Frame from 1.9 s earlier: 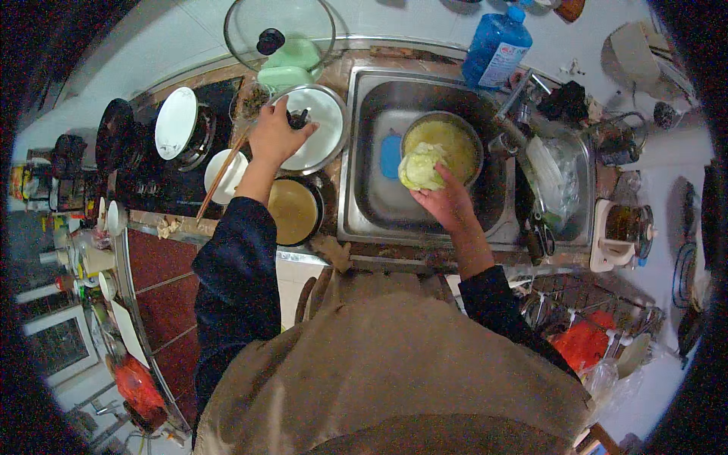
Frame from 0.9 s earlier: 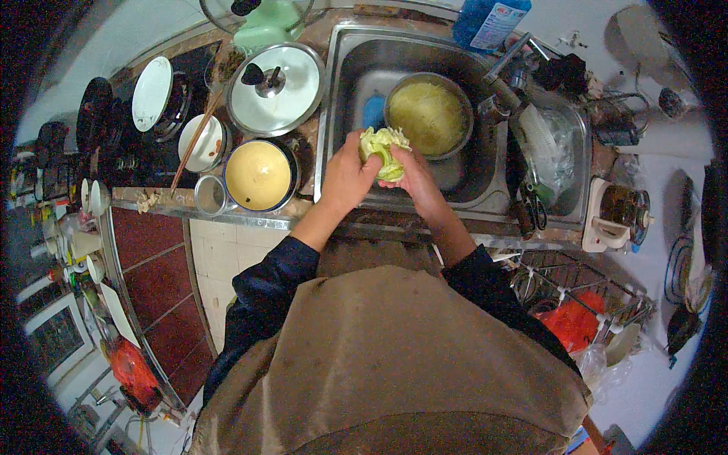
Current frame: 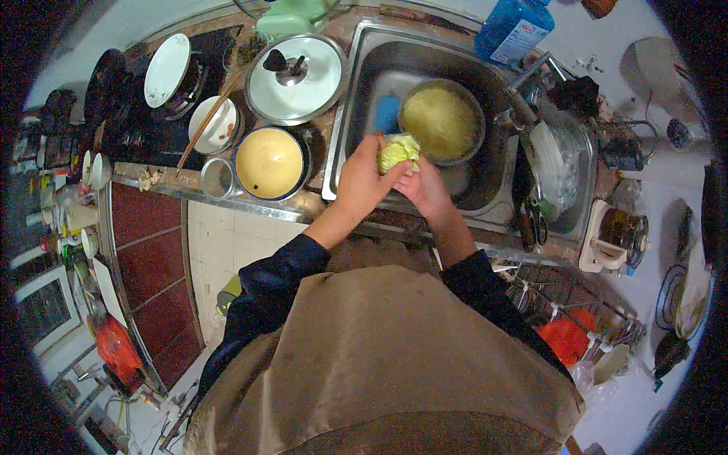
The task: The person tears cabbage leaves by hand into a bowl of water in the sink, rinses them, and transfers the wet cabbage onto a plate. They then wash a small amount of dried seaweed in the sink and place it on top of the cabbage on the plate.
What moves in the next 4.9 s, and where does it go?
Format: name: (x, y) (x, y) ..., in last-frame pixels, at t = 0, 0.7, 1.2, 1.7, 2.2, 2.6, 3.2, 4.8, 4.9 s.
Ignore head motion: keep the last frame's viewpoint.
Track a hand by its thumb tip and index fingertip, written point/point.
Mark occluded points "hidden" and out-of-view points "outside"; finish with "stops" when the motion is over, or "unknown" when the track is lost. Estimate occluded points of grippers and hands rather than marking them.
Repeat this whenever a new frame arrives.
pale green cabbage leaves: (398, 152) (402, 152) (398, 156) (415, 159) (424, 155) (416, 157) (426, 163) (409, 144) (409, 144)
left hand: (405, 166)/(383, 144) (400, 171)/(384, 159) (398, 162)/(388, 144) (413, 168)/(407, 144) (421, 163)/(413, 139) (417, 148)/(408, 140) (417, 147)/(414, 142) (417, 167)/(400, 138) (415, 167)/(399, 136)
right hand: (416, 150)/(396, 150) (411, 154)/(398, 149) (409, 155)/(406, 148) (425, 152)/(423, 142) (432, 149)/(425, 137) (425, 144)/(429, 140) (435, 146)/(426, 142) (437, 135)/(425, 130) (434, 136)/(425, 131)

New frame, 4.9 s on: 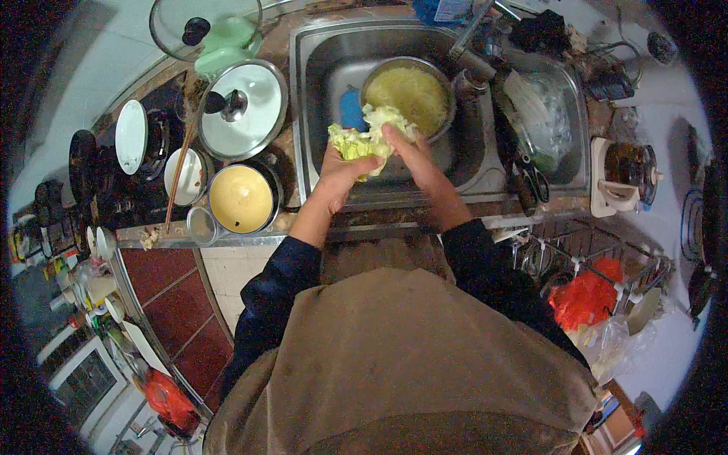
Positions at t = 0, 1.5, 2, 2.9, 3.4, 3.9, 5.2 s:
pale green cabbage leaves: (366, 140) (357, 168) (350, 175) (326, 154) (371, 116) (400, 104) (400, 104)
torn cabbage scrap: hidden hidden (413, 129) (395, 125) (417, 126) (425, 124) (503, 229)
left hand: (381, 160)/(359, 132) (362, 197)/(352, 144) (365, 195)/(343, 152) (337, 157)/(333, 147) (390, 112)/(383, 109) (432, 122)/(426, 124) (406, 147)/(407, 145)
right hand: (392, 122)/(384, 119) (379, 140)/(358, 147) (414, 119)/(402, 124) (391, 138)/(393, 129) (439, 146)/(433, 119) (443, 139)/(439, 114) (510, 238)/(501, 225)

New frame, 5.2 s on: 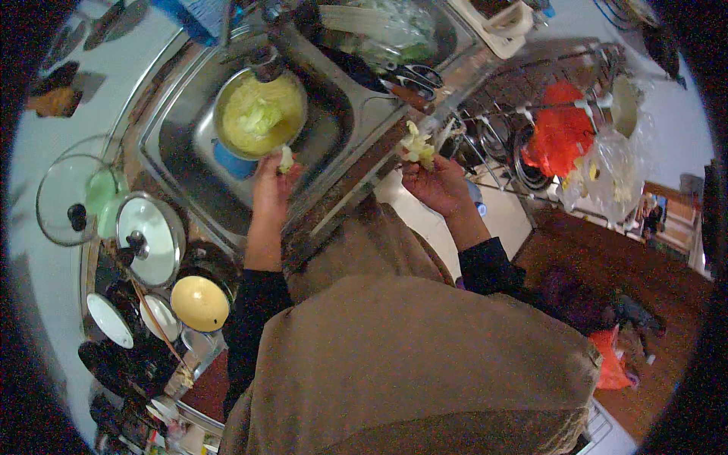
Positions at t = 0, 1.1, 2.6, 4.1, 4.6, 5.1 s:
left hand: (278, 154)/(281, 150) (267, 165)/(268, 159) (254, 150)/(255, 153) (247, 129)/(245, 122) (234, 132)/(242, 128) (251, 123)/(252, 123)
right hand: (430, 148)/(412, 143) (344, 150)/(345, 133) (274, 139)/(270, 136) (262, 108)/(264, 105) (275, 102)/(281, 96) (265, 117)/(268, 113)

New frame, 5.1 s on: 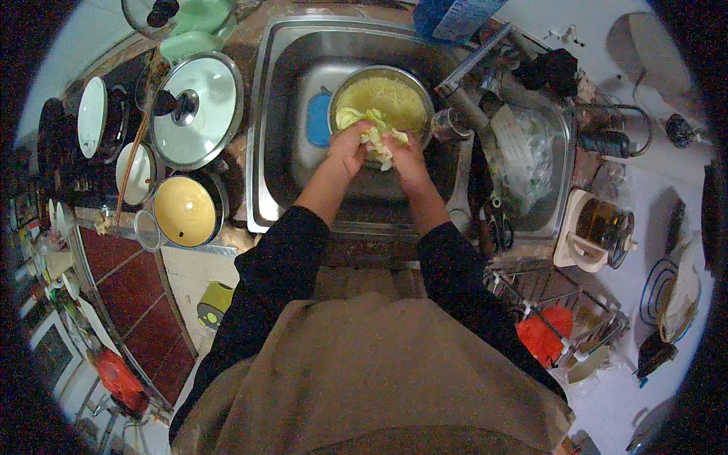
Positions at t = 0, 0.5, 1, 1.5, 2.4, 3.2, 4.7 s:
pale green cabbage leaves: (371, 131) (374, 132) (365, 128) (357, 125) (369, 117) (375, 129) (370, 134)
left hand: (370, 121)/(368, 118) (384, 130)/(373, 119) (376, 131)/(363, 116) (358, 114)/(360, 118) (376, 125)/(363, 109) (343, 121)/(354, 120) (369, 126)/(366, 125)
right hand: (386, 130)/(388, 127) (391, 133)/(402, 123) (410, 133)/(405, 134) (383, 124)/(386, 119) (388, 121)/(384, 117) (391, 133)/(382, 125) (386, 126)/(383, 128)

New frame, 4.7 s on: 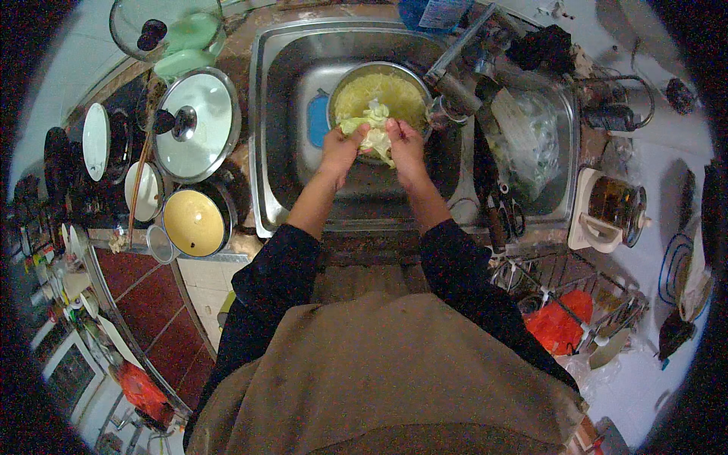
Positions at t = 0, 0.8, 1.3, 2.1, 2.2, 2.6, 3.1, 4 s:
pale green cabbage leaves: (371, 132) (368, 133) (386, 128) (383, 121) (382, 122) (382, 118) (374, 116) (373, 122)
left hand: (367, 124)/(365, 123) (367, 132)/(361, 127) (352, 131)/(355, 121) (355, 116)/(350, 121) (353, 113)/(350, 118) (361, 107)/(357, 111) (373, 125)/(371, 127) (347, 113)/(347, 122)
right hand: (385, 122)/(382, 125) (379, 127)/(374, 127) (414, 135)/(410, 125) (395, 118)/(389, 110) (395, 118)/(391, 110) (402, 121)/(401, 116) (378, 121)/(383, 116) (410, 109)/(409, 114)

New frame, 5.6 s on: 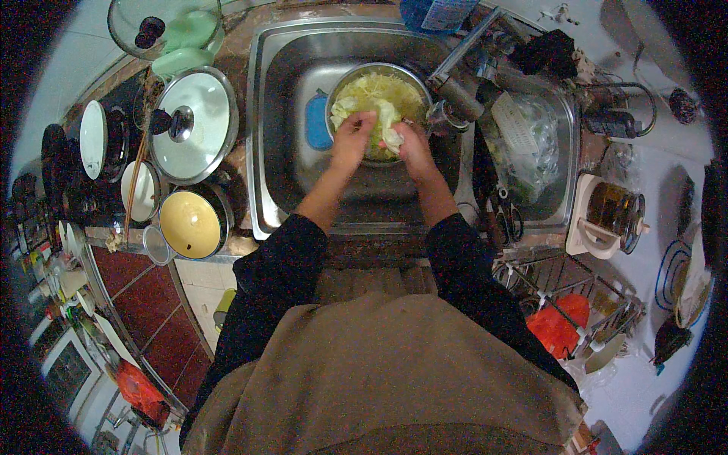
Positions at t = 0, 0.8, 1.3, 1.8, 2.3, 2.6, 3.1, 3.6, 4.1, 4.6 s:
pale green cabbage leaves: (381, 122) (370, 113) (370, 113) (370, 113) (370, 113) (370, 113) (370, 113) (364, 121) stops
round metal bowl: (380, 113) (380, 113) (380, 113) (380, 113) (380, 113) (379, 114) (370, 134) stops
left hand: (371, 116)/(370, 120) (362, 116)/(365, 118) (368, 137)/(367, 136) (377, 145)/(378, 144) (372, 141)/(380, 142) (360, 149)/(354, 152) (364, 179)/(348, 165) (374, 154)/(385, 127) (370, 144)/(379, 125) (362, 148)/(369, 129)
right hand: (391, 123)/(386, 120) (388, 125)/(400, 110) (499, 93)/(478, 82) (493, 79)/(479, 71) (458, 105)/(441, 97) (435, 110)/(424, 106) (455, 110)/(434, 105) (397, 135)/(395, 129) (375, 157)/(381, 127) (368, 161)/(371, 132)

